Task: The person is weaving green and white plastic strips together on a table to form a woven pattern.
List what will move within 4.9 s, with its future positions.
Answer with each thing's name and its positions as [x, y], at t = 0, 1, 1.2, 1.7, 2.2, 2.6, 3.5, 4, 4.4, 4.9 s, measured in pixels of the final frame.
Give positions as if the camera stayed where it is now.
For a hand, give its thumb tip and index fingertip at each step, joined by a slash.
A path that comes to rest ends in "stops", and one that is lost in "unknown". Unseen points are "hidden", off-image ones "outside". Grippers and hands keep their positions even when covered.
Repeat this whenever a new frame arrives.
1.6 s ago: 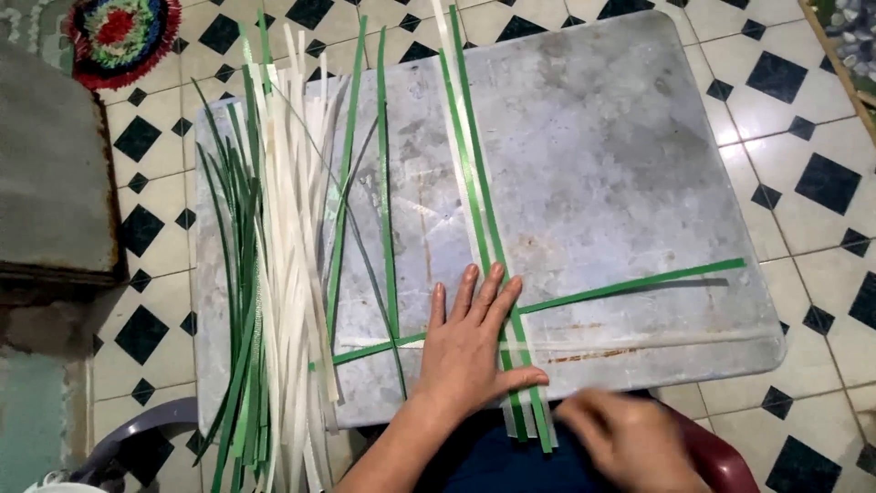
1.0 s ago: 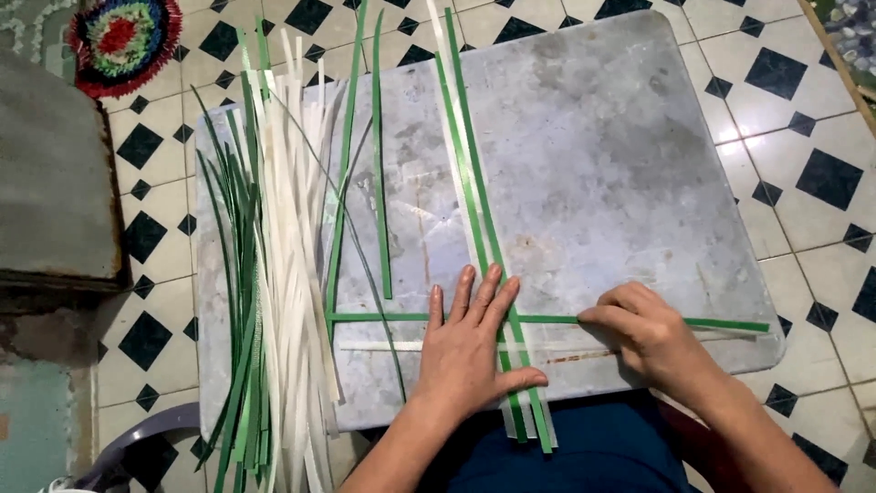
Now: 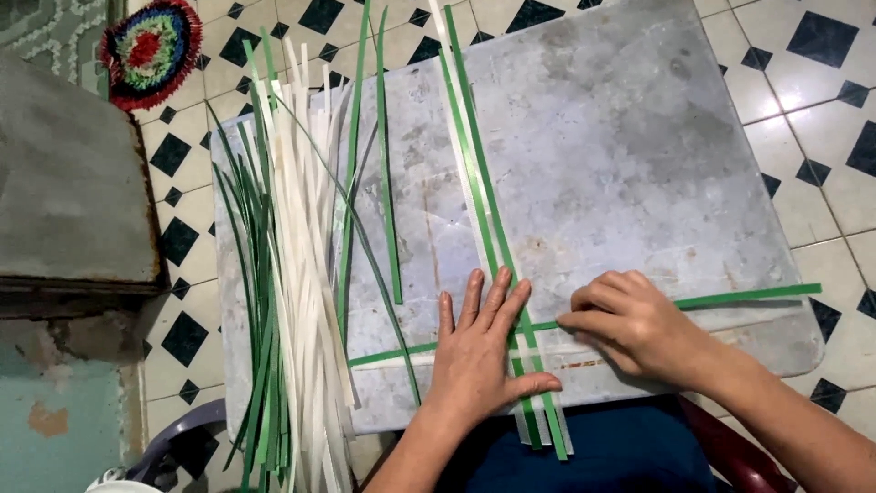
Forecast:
green plastic strip: [364, 240] [364, 240] [364, 240] [364, 240] [364, 240] [364, 240] [631, 160] [650, 122] [654, 148] [561, 136]
right hand: [576, 340]/[558, 323] [548, 352]/[542, 325] [547, 355]/[537, 324] [544, 347]/[538, 325] [543, 355]/[536, 326] [386, 315]/[409, 315] [652, 88]/[665, 103] [663, 69]/[653, 76] [656, 139]/[652, 131] [557, 102]/[569, 115]

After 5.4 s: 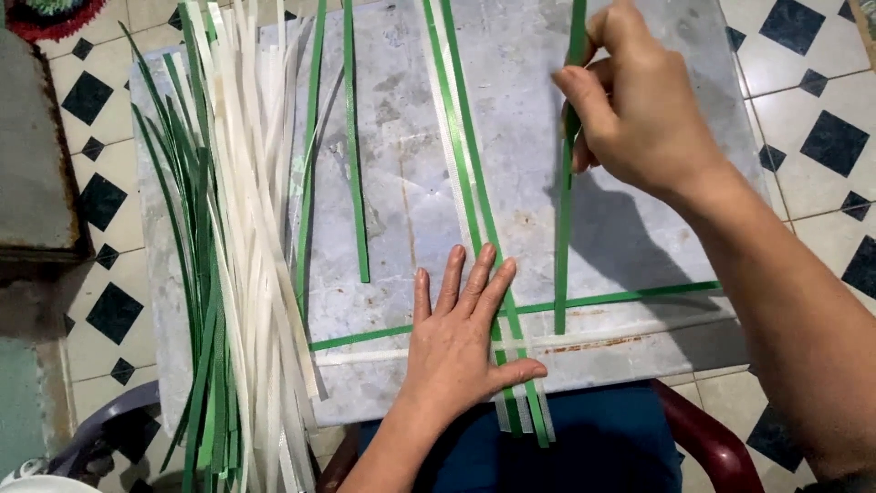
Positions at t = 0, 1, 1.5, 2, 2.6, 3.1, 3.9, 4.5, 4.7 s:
green plastic strip: [571, 103] [491, 145] [485, 148] [479, 151] [479, 151] [479, 151] [479, 151] [497, 177] [496, 180]
left hand: [548, 372]/[512, 260] [547, 375]/[512, 261] [550, 385]/[521, 262] [545, 376]/[533, 272] [544, 376]/[530, 273] [541, 384]/[527, 274] [538, 377]/[531, 284] [544, 375]/[533, 275] [543, 372]/[534, 274]
right hand: [563, 72]/[581, 72] [558, 294]/[576, 307] [541, 322]/[555, 321] [577, 348]/[591, 341] [576, 352]/[584, 346] [539, 326]/[554, 321] [589, 386]/[600, 391] [552, 366]/[561, 371] [555, 373]/[567, 374]

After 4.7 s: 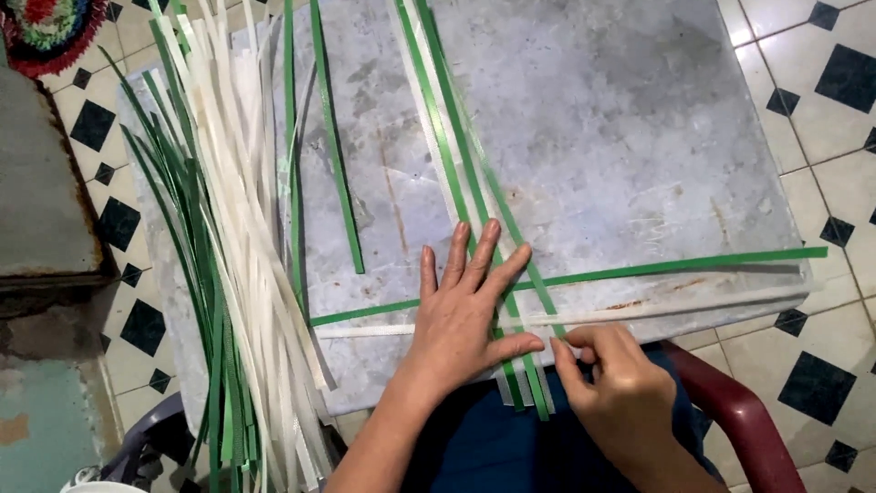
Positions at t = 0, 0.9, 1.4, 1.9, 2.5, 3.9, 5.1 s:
white plastic strip: [567, 318] [567, 318] [567, 318] [567, 318] [567, 318] [548, 309] [546, 312]
green plastic strip: [480, 157] [492, 191] [490, 185] [487, 181] [487, 180] [490, 187] [490, 187]
left hand: [546, 344]/[527, 247] [545, 345]/[522, 245] [546, 362]/[521, 245] [548, 358]/[519, 243] [547, 348]/[520, 244] stops
right hand: [559, 344]/[571, 344] [549, 408]/[553, 439] [551, 404]/[558, 437] [549, 398]/[560, 426] [558, 381]/[562, 419] [551, 309]/[536, 278] [538, 316]/[547, 308]

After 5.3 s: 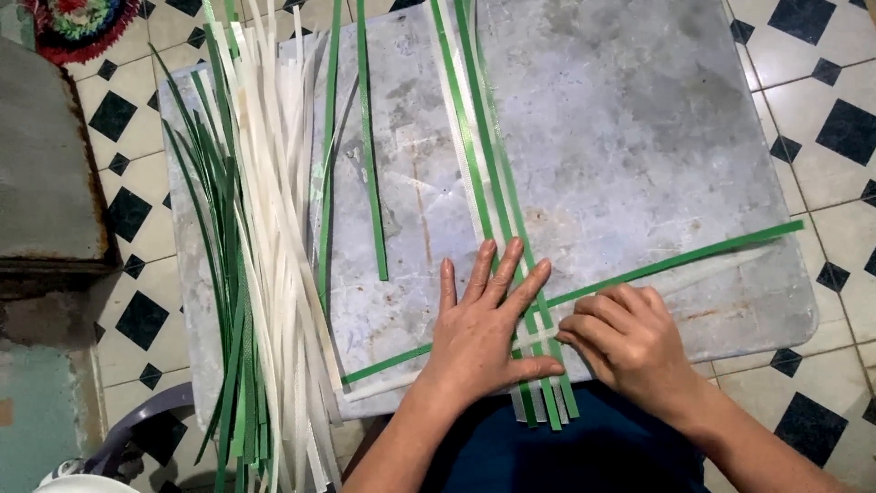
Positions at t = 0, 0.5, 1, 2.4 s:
green plastic strip: [367, 129] [367, 129] [367, 129] [634, 129]
right hand: [560, 330]/[569, 328] [562, 330]/[563, 300] [560, 332]/[562, 307] [610, 205]/[617, 196]

